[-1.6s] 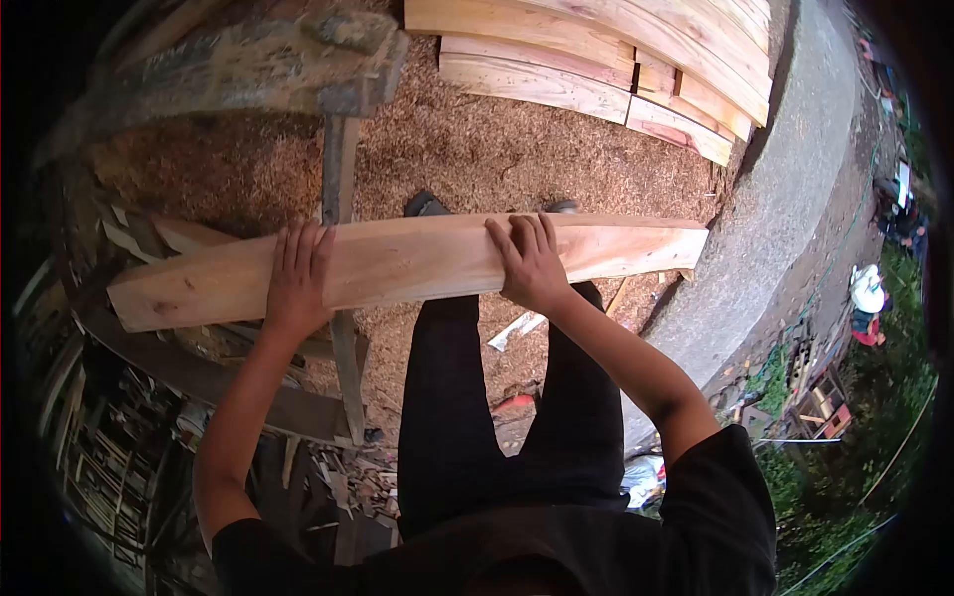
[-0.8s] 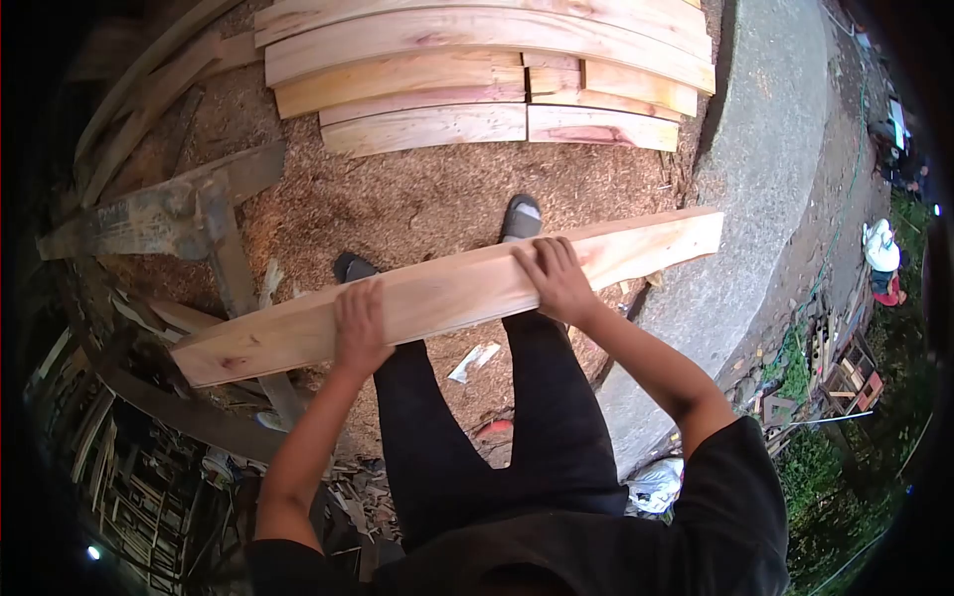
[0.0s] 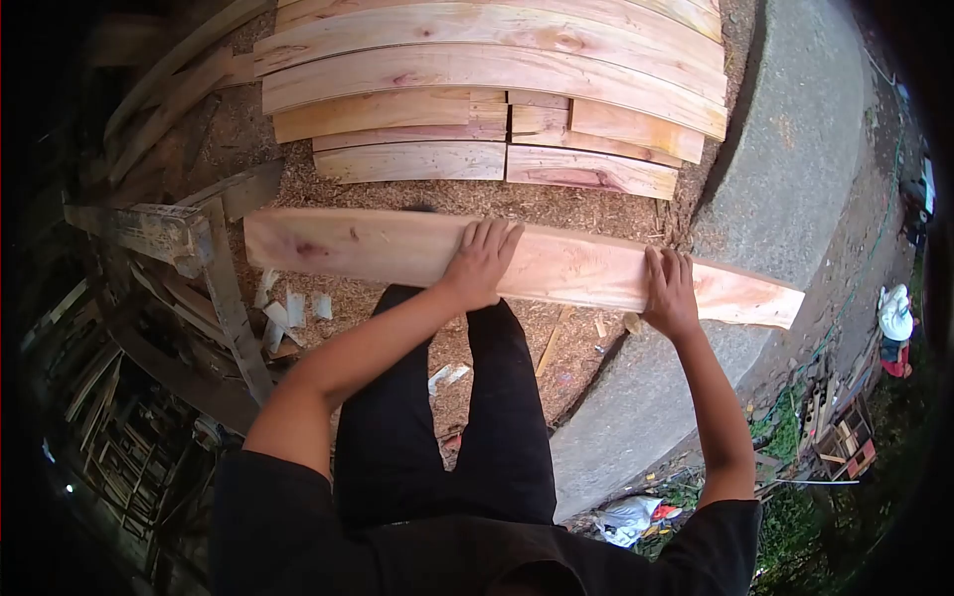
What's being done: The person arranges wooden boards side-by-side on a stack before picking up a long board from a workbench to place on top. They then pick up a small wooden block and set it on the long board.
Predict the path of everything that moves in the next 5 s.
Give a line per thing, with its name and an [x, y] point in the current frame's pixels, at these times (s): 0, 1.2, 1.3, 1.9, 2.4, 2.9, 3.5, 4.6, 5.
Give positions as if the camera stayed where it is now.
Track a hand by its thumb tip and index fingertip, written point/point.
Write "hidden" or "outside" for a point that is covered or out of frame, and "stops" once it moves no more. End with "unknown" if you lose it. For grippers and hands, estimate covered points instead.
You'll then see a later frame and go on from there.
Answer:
pinkish wooden board with dark red knot: [507, 261] [515, 127] [514, 125] [513, 122] [521, 122] [379, 106] stops
left hand: [495, 288]/[519, 226] [462, 131]/[480, 83] [462, 130]/[480, 82] [459, 129]/[480, 86] [465, 126]/[499, 85] [466, 136]/[485, 96] [470, 285]/[426, 252] [385, 500]/[355, 494] [335, 532]/[313, 531]
right hand: [655, 291]/[652, 247] [589, 129]/[574, 92] [588, 129]/[573, 91] [587, 131]/[570, 96] [584, 137]/[575, 91] [583, 141]/[585, 100] [692, 243]/[717, 203] [427, 568]/[396, 559] [348, 538]/[306, 521]

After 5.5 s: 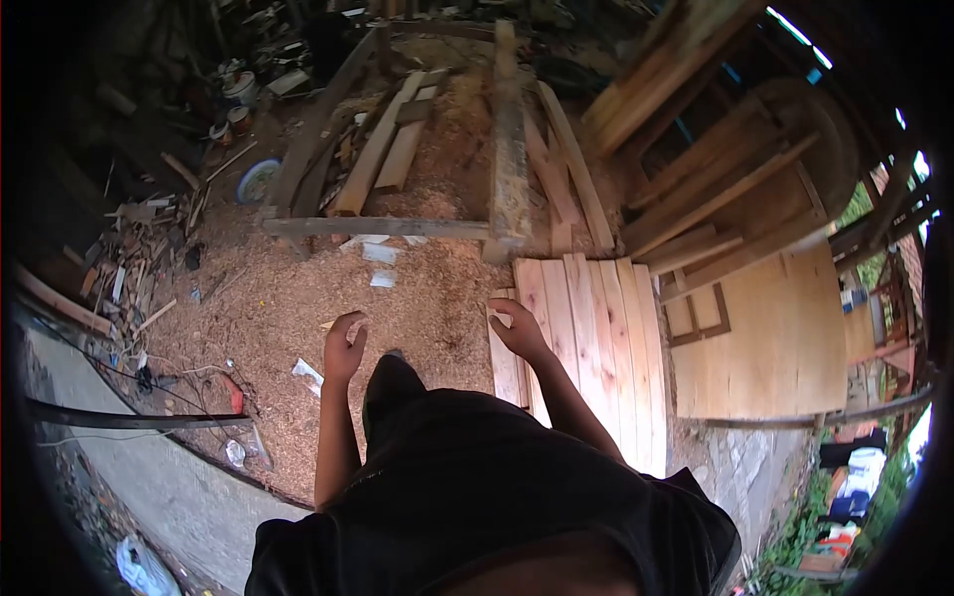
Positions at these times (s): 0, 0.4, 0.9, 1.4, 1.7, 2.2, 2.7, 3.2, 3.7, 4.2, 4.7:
long pale yellowish wooden board: [380, 137] [380, 137] [380, 137] [380, 137] [380, 137] [373, 162] [375, 156] [371, 115] [359, 117] [335, 156] [325, 182]
left hand: [363, 328]/[362, 314] [308, 279]/[306, 269] [283, 219]/[286, 215] [301, 179]/[302, 180] [330, 185]/[332, 187] [343, 195]/[343, 200] [342, 188]/[345, 201] [334, 149]/[334, 165] [319, 161]/[324, 185] [289, 203]/[291, 203] [272, 240]/[281, 233]
right hand: [491, 319]/[488, 301] [420, 256]/[420, 240] [382, 198]/[385, 186] [359, 168]/[364, 161] [357, 187]/[363, 181] [360, 186]/[369, 187] [360, 180]/[370, 180] [354, 140]/[363, 147] [342, 142]/[358, 153] [314, 191]/[331, 188] [295, 237]/[309, 225]

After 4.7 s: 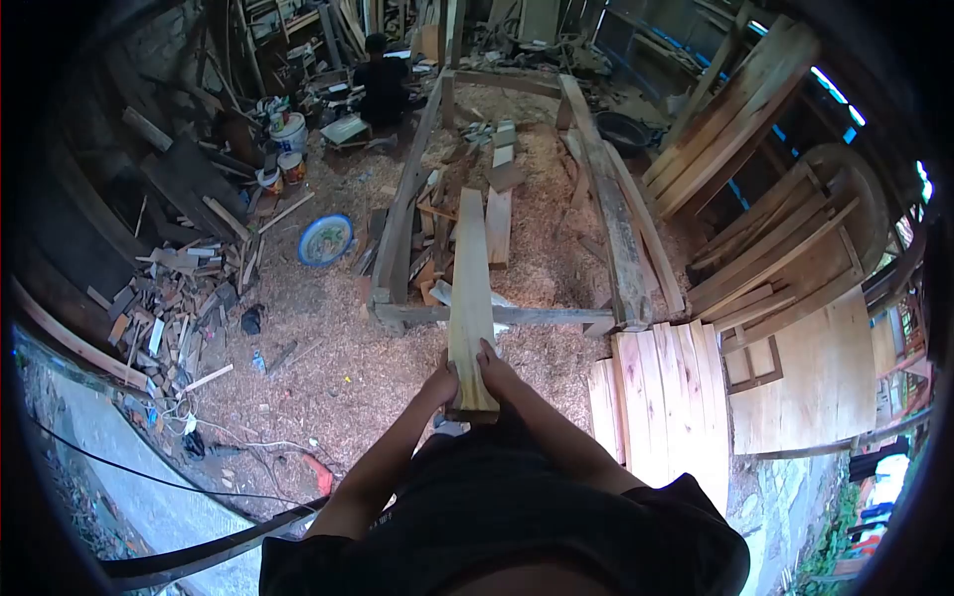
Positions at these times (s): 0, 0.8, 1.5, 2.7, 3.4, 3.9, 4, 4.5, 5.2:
long pale yellowish wooden board: [471, 276] [486, 323] [485, 351] [466, 332] [470, 318] [487, 299] [493, 295] [496, 302] [492, 275]
left hand: [452, 357]/[452, 345] [469, 426]/[463, 408] [466, 481]/[465, 461] [359, 455]/[361, 440] [411, 389]/[418, 381] [441, 346]/[446, 339] [452, 347]/[459, 337] [479, 337]/[495, 323] [480, 293]/[499, 280]
right hand: [477, 353]/[483, 336] [495, 416]/[499, 395] [496, 432]/[498, 411] [459, 421]/[469, 408] [458, 400]/[477, 377] [473, 403]/[489, 377] [476, 403]/[491, 380] [485, 404]/[496, 388] [482, 356]/[494, 351]

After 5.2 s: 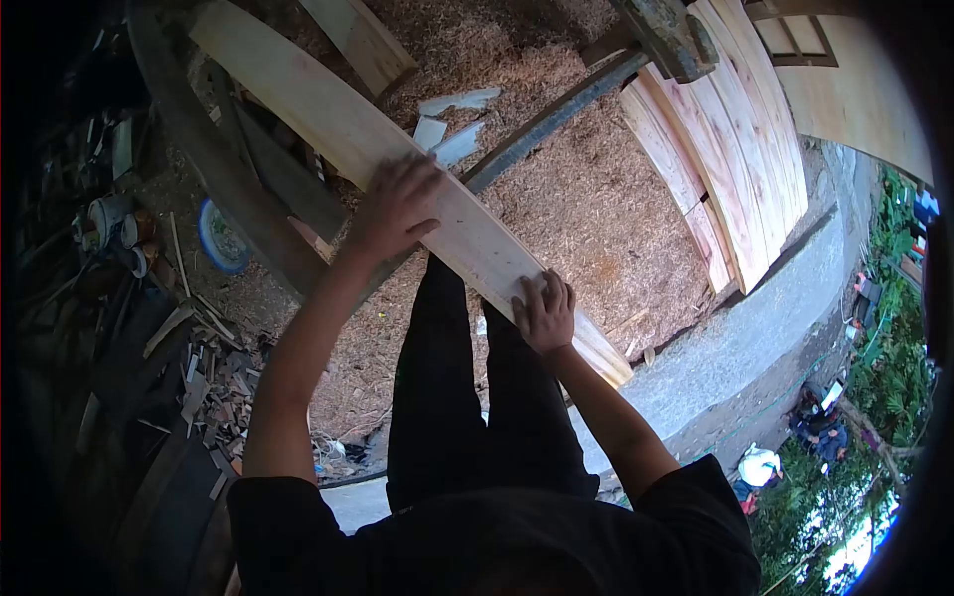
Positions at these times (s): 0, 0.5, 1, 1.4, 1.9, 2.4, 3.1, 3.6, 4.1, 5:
long pale yellowish wooden board: [425, 201] [413, 184] [403, 179] [401, 166] [390, 159] [397, 165] [398, 169] [427, 190] [447, 210] [542, 266]
left hand: [429, 218]/[439, 170] [398, 216]/[437, 160] [398, 219]/[438, 158] [380, 204]/[429, 140] [342, 166]/[387, 105] [348, 167]/[389, 106] [345, 170]/[389, 109] [348, 166]/[396, 112] [358, 160]/[402, 116] [445, 240]/[498, 192]
right hand: [517, 302]/[525, 278] [454, 255]/[479, 212] [452, 254]/[486, 216] [420, 225]/[463, 183] [416, 234]/[452, 181] [421, 239]/[451, 181] [428, 245]/[452, 185] [428, 243]/[460, 182] [445, 251]/[485, 190] [561, 307]/[588, 266]

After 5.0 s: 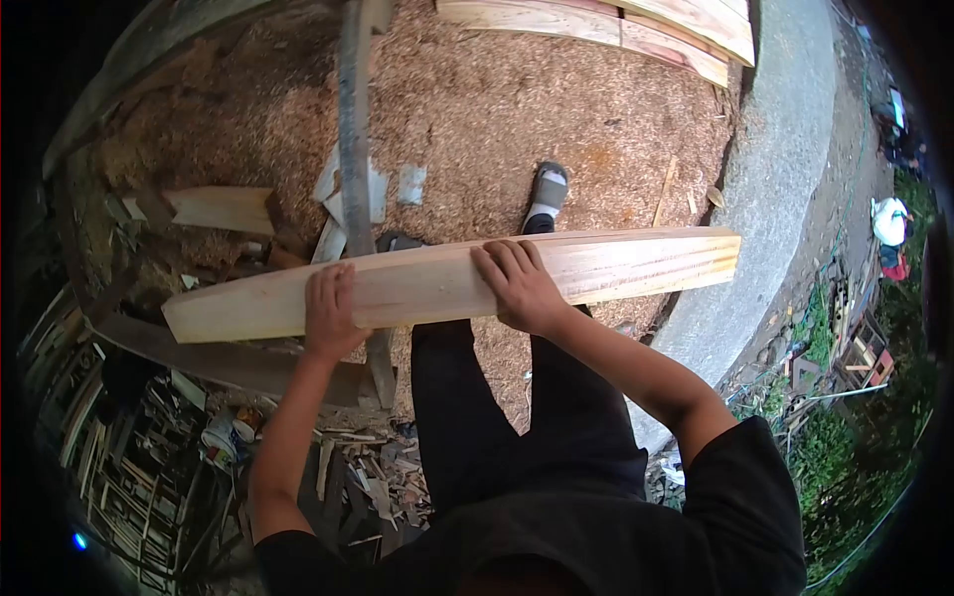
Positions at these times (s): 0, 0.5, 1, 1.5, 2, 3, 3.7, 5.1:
long pale yellowish wooden board: [447, 280] [602, 251] [684, 163] [720, 95] [727, 72] [641, 28] [632, 29] [564, 11]
left hand: [365, 324]/[351, 265] [555, 286]/[564, 216] [671, 186]/[686, 124] [719, 115]/[723, 64] [741, 97]/[737, 52] [629, 30]/outside [617, 25]/outside [771, 60]/[758, 54]
right hand: [502, 297]/[480, 248] [678, 265]/[678, 214] [759, 197]/[760, 157] [777, 127]/[771, 100] [785, 109]/[778, 80] [690, 42]/[683, 19] [680, 42]/[672, 17] [813, 42]/[808, 19]

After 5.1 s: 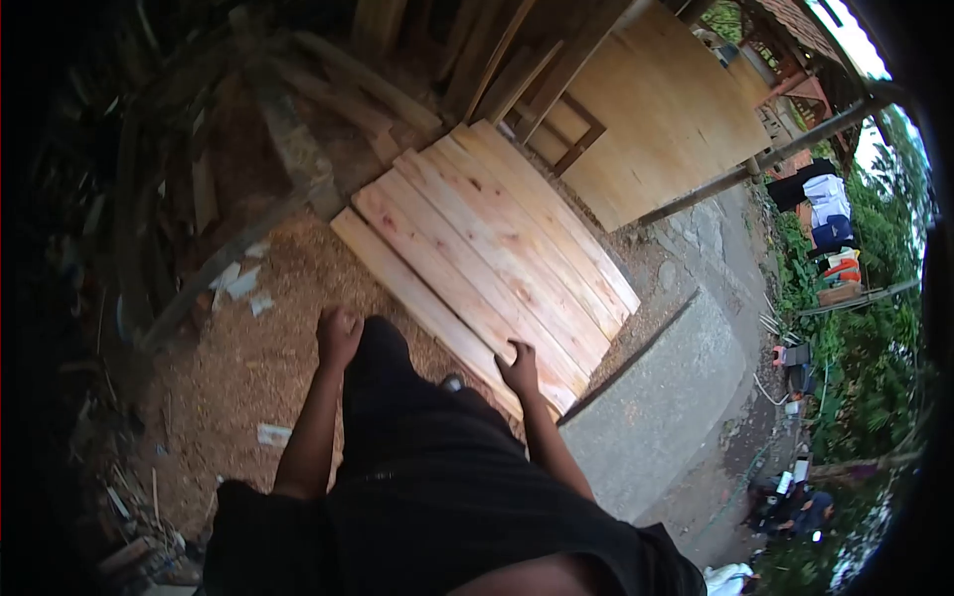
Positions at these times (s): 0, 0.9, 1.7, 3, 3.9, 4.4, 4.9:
left hand: [358, 321]/[350, 313] [301, 241]/[302, 234] [309, 244]/[311, 237] [202, 351]/[199, 346] [149, 326]/[151, 323] [172, 249]/[177, 251] [194, 225]/[199, 230]
right hand: [494, 356]/[510, 339] [443, 287]/[458, 275] [421, 246]/[432, 235] [281, 232]/[280, 220] [209, 224]/[213, 214] [198, 206]/[204, 201] [208, 200]/[214, 197]

